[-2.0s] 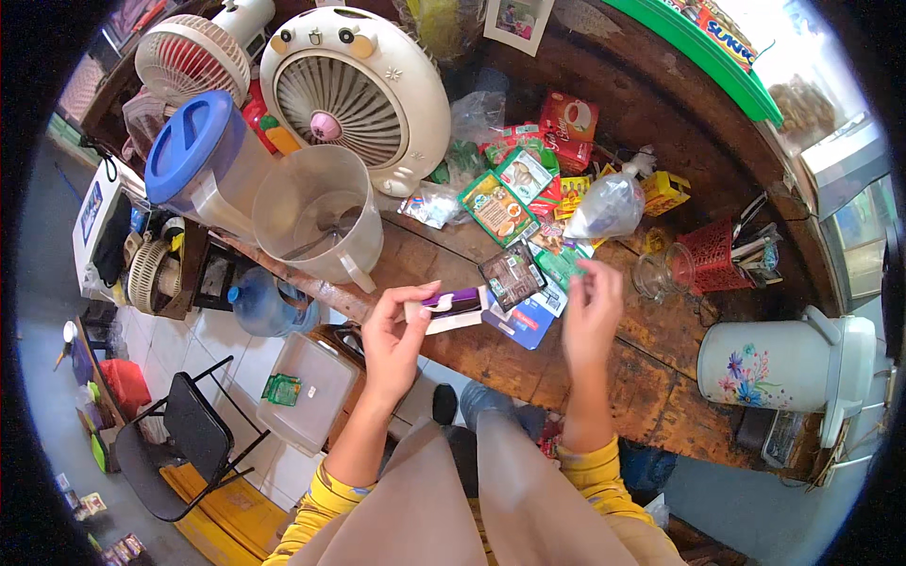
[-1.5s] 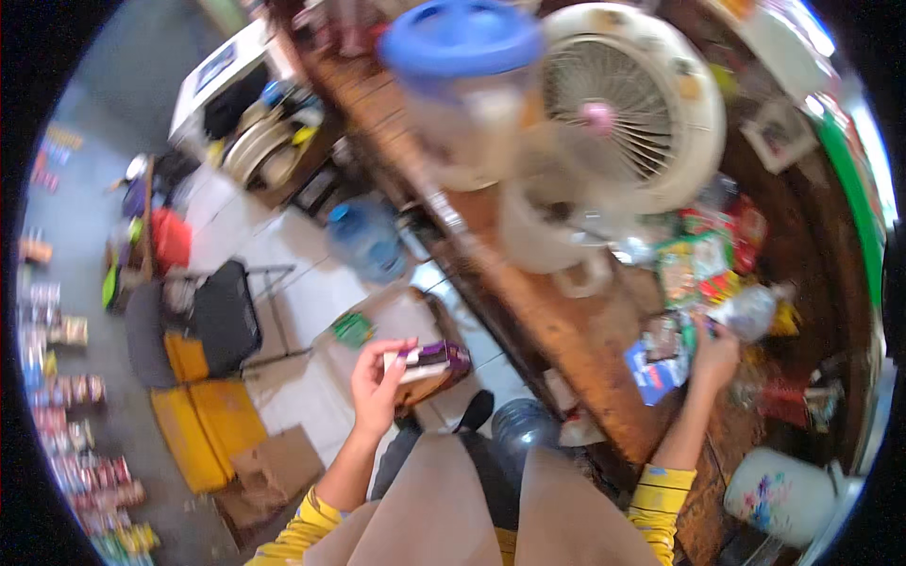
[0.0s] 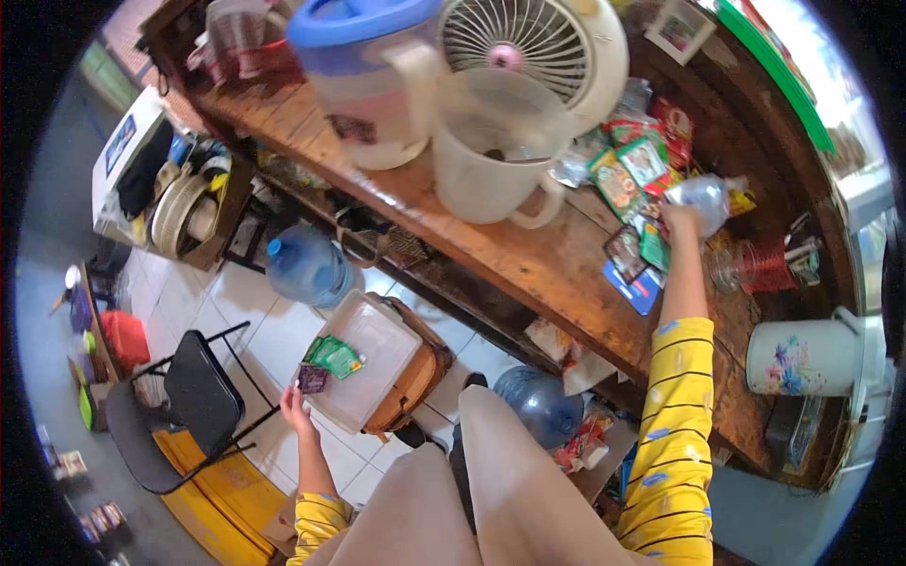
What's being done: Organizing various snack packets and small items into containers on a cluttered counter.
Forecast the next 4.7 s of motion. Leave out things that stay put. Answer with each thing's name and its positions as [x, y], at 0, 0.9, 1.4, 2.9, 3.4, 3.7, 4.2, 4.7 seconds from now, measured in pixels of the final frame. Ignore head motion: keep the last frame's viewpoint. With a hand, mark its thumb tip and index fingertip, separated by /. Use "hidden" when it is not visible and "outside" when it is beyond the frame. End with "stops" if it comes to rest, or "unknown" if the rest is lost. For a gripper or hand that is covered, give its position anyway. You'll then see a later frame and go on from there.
purple drink sachet: hidden hidden hidden [295, 390] [308, 368] [310, 363] stops
purple drink sachet: hidden hidden [707, 225] [343, 352] [337, 369] [334, 377] [343, 386] [350, 395]
knotted clear plastic bag: [701, 202] [751, 219] [776, 219] hidden hidden hidden hidden hidden
left hand: [296, 387]/[291, 385] [672, 232]/[671, 219] [688, 217]/[700, 209] [296, 392]/[289, 390] [296, 370]/[302, 367] [297, 367]/[302, 365] stops
right hand: [654, 203]/[660, 213] [686, 207]/[683, 193] [723, 204]/[725, 200] [343, 356]/[346, 349] [344, 373]/[338, 374] [346, 380]/[344, 380] [349, 384]/[342, 381] [350, 390]/[353, 388]

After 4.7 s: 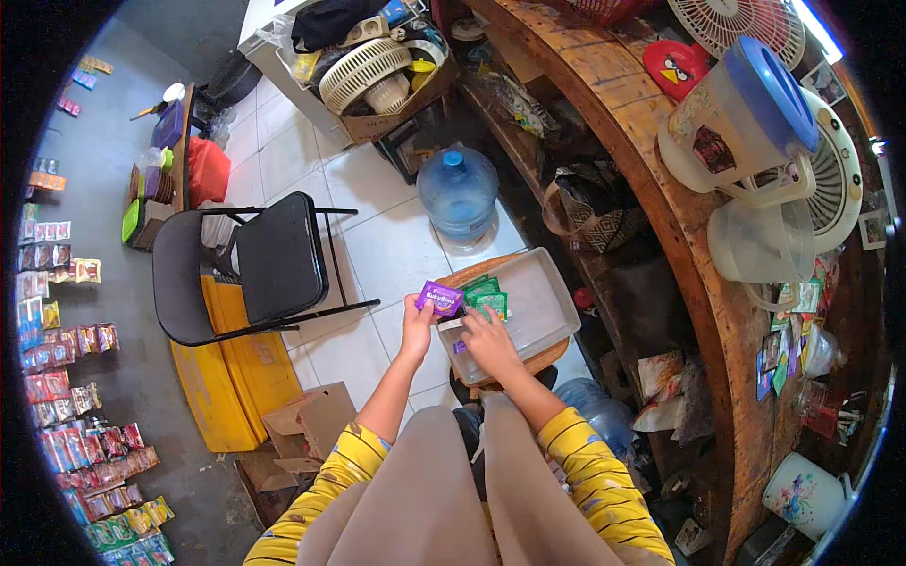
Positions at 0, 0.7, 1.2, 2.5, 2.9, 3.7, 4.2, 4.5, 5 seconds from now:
stack of dark purple sachets: hidden hidden hidden [449, 320] [455, 314] [459, 302] [448, 305] stops
purple drink sachet: [462, 345] [466, 324] [454, 317] hidden hidden hidden hidden hidden hidden
left hand: [428, 296]/[429, 298] [431, 307]/[426, 304] [433, 309]/[429, 304] [449, 327]/[448, 315] [444, 324]/[446, 311] [451, 320]/[454, 300] [694, 377]/[713, 370] [794, 358]/[802, 356] [793, 323]/[797, 318]
right hand: [467, 341]/[468, 339] [469, 332]/[471, 318] [472, 325]/[476, 317] [461, 323]/[460, 311] [469, 327]/[468, 308] [482, 335]/[496, 302] [774, 391]/[781, 381] [777, 353]/[787, 346] [772, 356]/[782, 349]

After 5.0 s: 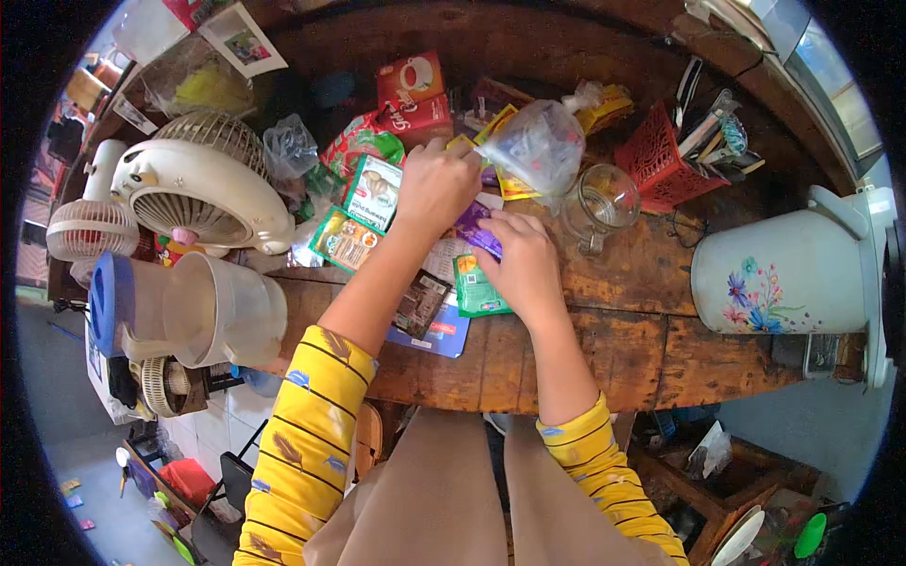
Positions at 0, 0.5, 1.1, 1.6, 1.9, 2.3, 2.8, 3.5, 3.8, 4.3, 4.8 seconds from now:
purple drink sachet: [478, 229] [480, 233] [477, 229] [495, 243] [494, 244] [496, 244] [506, 267] [306, 477] [300, 476] [304, 480] [301, 470]
purple drink sachet: hidden [468, 151] hidden hidden hidden hidden [409, 253] [275, 485] [273, 474] [285, 463] hidden
left hand: [474, 176]/[471, 165] [472, 180]/[470, 176] [471, 168]/[469, 160] [466, 195]/[461, 192] [467, 180]/[474, 164] [460, 176]/[462, 164] [364, 255]/[368, 250] [271, 488]/[266, 485] [271, 481]/[267, 477] [280, 469]/[276, 465] [287, 467]/[283, 463]
right hand: [481, 249]/[487, 223] [478, 253]/[487, 226] [478, 249]/[484, 225] [486, 241]/[482, 229] [485, 240]/[481, 228] [485, 239]/[482, 228] [511, 272]/[517, 233] [324, 463]/[312, 461] [312, 461]/[306, 463] [310, 466]/[307, 465] [311, 460]/[308, 457]

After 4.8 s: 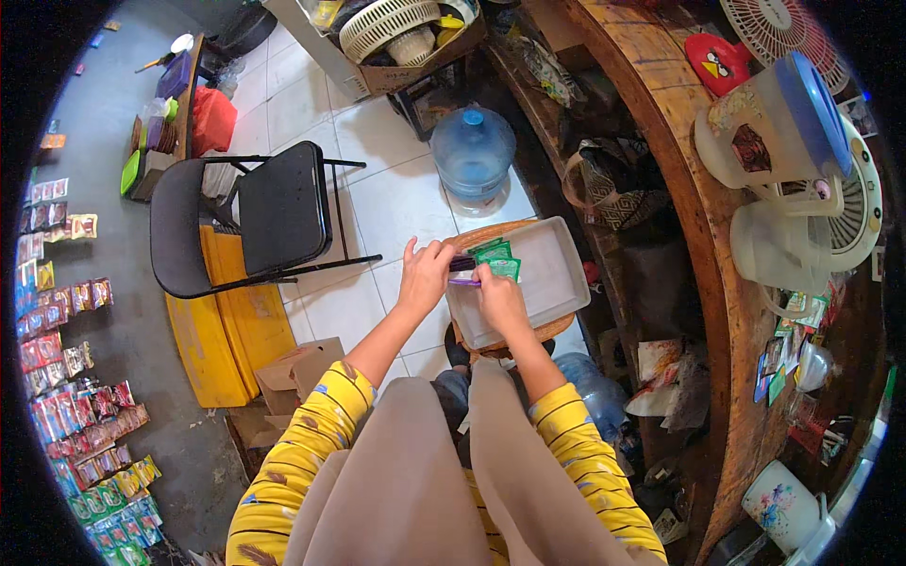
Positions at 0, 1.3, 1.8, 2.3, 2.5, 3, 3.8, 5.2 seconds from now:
purple drink sachet: [803, 349] [803, 349] [803, 349] [803, 349] [803, 349] [803, 349] [813, 365] [744, 355]
cream and brown snack packet: [791, 330] [791, 330] [791, 330] [791, 330] [791, 330] [791, 330] hidden [600, 338]
left hand: [446, 259]/[453, 252] [450, 265]/[471, 242] [449, 268]/[452, 266] [446, 262]/[450, 254] [499, 263]/[504, 250] [779, 359]/[789, 361] [785, 324]/[796, 317] [604, 347]/[598, 327]
right hand: [479, 284]/[480, 277] [469, 277]/[470, 273] [477, 290]/[476, 276] [481, 290]/[485, 254] [575, 324]/[593, 290] [781, 362]/[787, 355] [793, 362]/[801, 364] [725, 366]/[737, 351]

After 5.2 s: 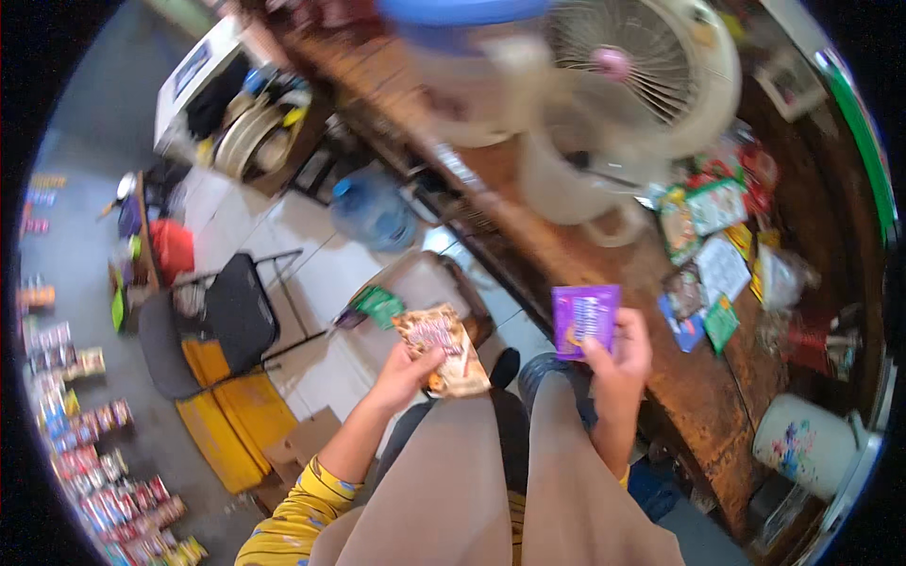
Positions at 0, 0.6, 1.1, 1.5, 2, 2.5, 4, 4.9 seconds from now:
purple drink sachet: [585, 320] [348, 314] hidden hidden hidden hidden hidden hidden
cream and brown snack packet: [442, 348] [338, 339] [343, 338] [341, 331] [329, 321] [408, 291] [398, 272] [398, 272]
left hand: [439, 357]/[450, 338] [335, 333]/[343, 327] [342, 330]/[351, 324] [336, 325]/[346, 318] [327, 314]/[335, 311] [420, 334]/[416, 323] [420, 334]/[414, 316] [710, 270]/[716, 255]
right hand: [585, 337]/[603, 314] [371, 320]/[361, 317] [360, 313]/[358, 311] [363, 324]/[351, 306] [377, 320]/[363, 301] [434, 293]/[427, 285] [415, 301]/[433, 281] [753, 300]/[751, 299]

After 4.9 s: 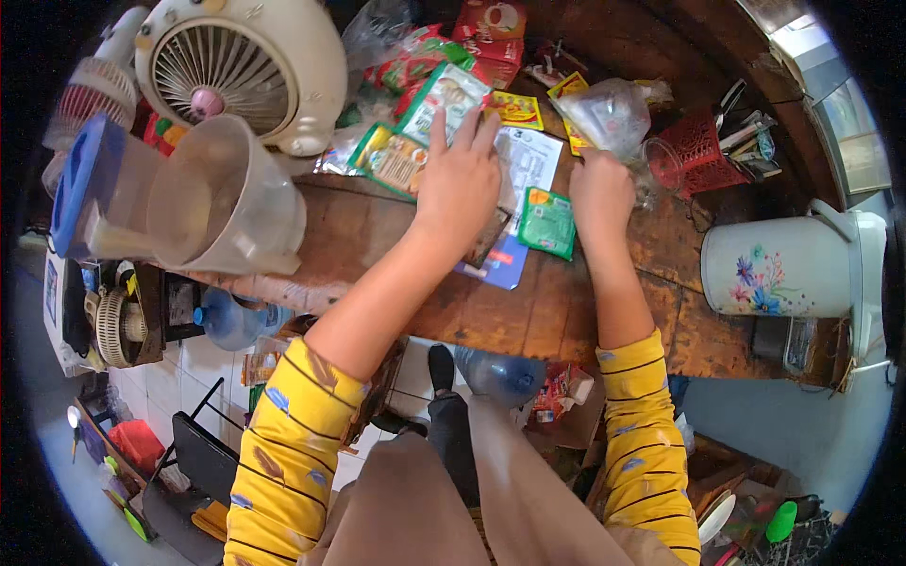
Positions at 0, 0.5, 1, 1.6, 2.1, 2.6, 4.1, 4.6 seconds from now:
yellow sachet: [515, 109] [526, 108] [473, 153] [392, 234] [391, 239] [407, 233] [419, 230] [434, 235]
yellow sachet: [578, 137] [574, 139] [573, 141] [529, 152] [475, 159] [469, 160] hidden hidden
small yellow carton: hidden [653, 91] [653, 91] [653, 91] [653, 91] [653, 91] [697, 81] [467, 303]
green and white packet: [444, 105] [444, 105] [444, 105] [444, 105] [487, 187] [515, 181] stops
red and green plastic wrapper: [422, 64] [422, 64] [422, 64] [422, 64] [431, 107] hidden [509, 126] [509, 126]
left hand: [493, 176]/[493, 154] [506, 148]/[496, 124] [503, 165]/[516, 149] [351, 241]/[338, 226] [353, 242]/[345, 227] [365, 236]/[363, 218] [383, 233]/[383, 232] [429, 307]/[443, 250]
right hand: [586, 164]/[585, 164] [572, 159]/[579, 149] [575, 152]/[580, 159] [543, 112]/[540, 106] [447, 124]/[463, 87] [457, 108]/[467, 109] [700, 109]/[704, 73] [476, 331]/[444, 360]

